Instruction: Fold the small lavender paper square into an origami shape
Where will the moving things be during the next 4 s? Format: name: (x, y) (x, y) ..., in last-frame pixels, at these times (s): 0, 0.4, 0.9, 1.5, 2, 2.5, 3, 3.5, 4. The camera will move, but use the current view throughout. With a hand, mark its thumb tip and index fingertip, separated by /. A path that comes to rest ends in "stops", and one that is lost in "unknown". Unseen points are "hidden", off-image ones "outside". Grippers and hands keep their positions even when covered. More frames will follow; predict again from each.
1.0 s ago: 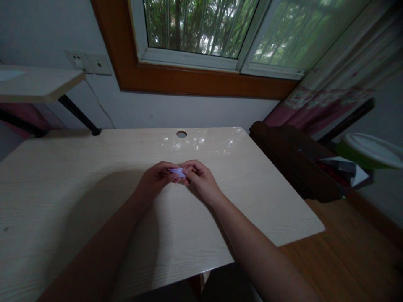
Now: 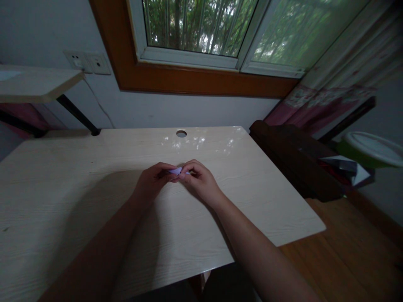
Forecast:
left hand: (176, 175)/(174, 169) (178, 175)/(176, 170) (176, 172)/(173, 166) (175, 169)/(173, 169) (175, 170)/(175, 172) (176, 171)/(173, 164) (174, 171)/(170, 162) (176, 172)/(172, 168) (178, 173)/(178, 176)
right hand: (180, 176)/(182, 176) (182, 174)/(184, 176) (181, 173)/(184, 167) (181, 172)/(185, 168) (181, 171)/(178, 171) stops

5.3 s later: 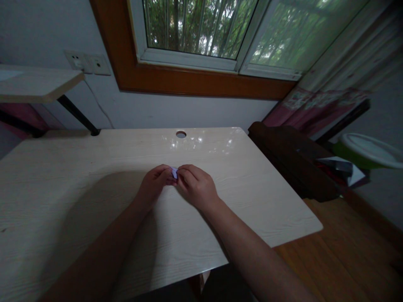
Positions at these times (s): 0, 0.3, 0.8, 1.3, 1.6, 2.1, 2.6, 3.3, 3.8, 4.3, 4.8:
small folded lavender paper: (174, 173) (175, 173) (175, 171) (178, 175) (177, 175) (177, 175) (178, 175) (180, 172) (179, 171) (179, 172) (181, 168)
right hand: (180, 177)/(176, 175) (180, 178)/(176, 175) (184, 173)/(179, 171) (180, 171)/(179, 174) (179, 172)/(179, 174) (180, 172)/(180, 173) (181, 172)/(180, 172) (185, 168)/(185, 170) (193, 161)/(190, 164) (184, 168)/(184, 171) (189, 164)/(189, 167)

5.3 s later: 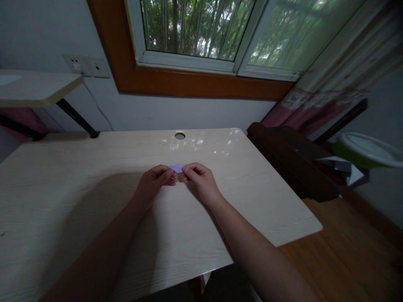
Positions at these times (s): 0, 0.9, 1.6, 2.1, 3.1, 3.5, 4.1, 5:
small folded lavender paper: (177, 169) (174, 173) (174, 174) (173, 176) (174, 174) (177, 180) stops
right hand: (185, 168)/(184, 172) (178, 179)/(176, 173) (179, 178)/(176, 176) (178, 181)/(174, 176) (181, 176)/(176, 174) (178, 174)/(178, 177) (178, 176)/(178, 178) (181, 177)/(179, 178)

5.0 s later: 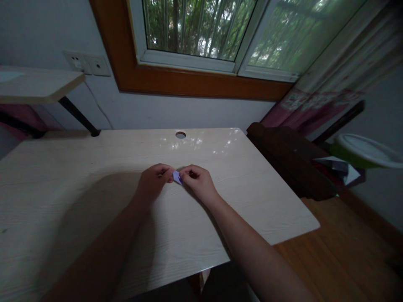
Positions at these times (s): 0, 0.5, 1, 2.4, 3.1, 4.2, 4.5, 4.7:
small folded lavender paper: (177, 177) (177, 176) (176, 178) (176, 171) stops
left hand: (173, 170)/(174, 173) (172, 169)/(173, 171) (177, 173)/(175, 174) (172, 168)/(173, 169) (172, 168)/(175, 168) (169, 165)/(171, 169) (166, 163)/(168, 165) (174, 168)/(173, 170)

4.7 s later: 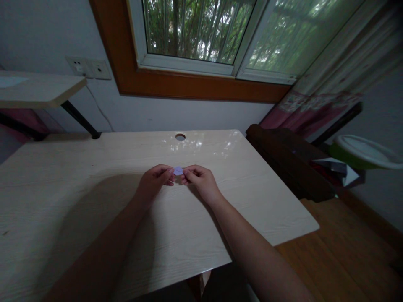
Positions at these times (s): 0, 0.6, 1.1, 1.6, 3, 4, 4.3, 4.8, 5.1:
small folded lavender paper: (178, 171) (177, 176) (177, 174) (177, 174) (177, 176) (175, 181) (175, 184) (177, 177) (179, 177)
left hand: (174, 170)/(173, 172) (174, 174)/(175, 177) (171, 171)/(172, 175) (168, 168)/(169, 171) (174, 173)/(175, 170) (174, 173)/(170, 168) (175, 174)/(169, 171) (180, 181)/(176, 168) (179, 177)/(176, 168)
right hand: (184, 171)/(183, 173) (180, 176)/(180, 176) (185, 172)/(184, 173) (181, 175)/(180, 177) (180, 175)/(180, 172) (179, 176)/(180, 175) (179, 178)/(178, 177) (181, 174)/(181, 175) (185, 171)/(183, 174)

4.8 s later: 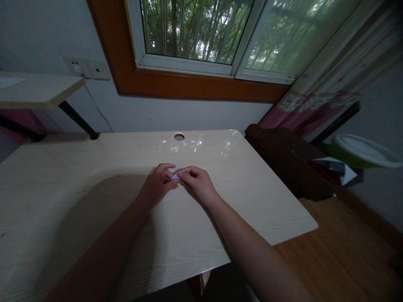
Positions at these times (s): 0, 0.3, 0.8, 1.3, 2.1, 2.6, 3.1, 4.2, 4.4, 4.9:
left hand: (179, 181)/(175, 169) (178, 177)/(175, 169) (174, 174)/(173, 168) (175, 174)/(174, 169) (177, 178)/(177, 172) (175, 176)/(176, 171) (176, 177)/(177, 172) stops
right hand: (180, 175)/(179, 176) (184, 171)/(182, 175) (181, 174)/(182, 169) (185, 170)/(186, 168) (180, 176)/(181, 176) (178, 177)/(180, 175) (180, 176)/(181, 177) (178, 178)/(179, 175) stops

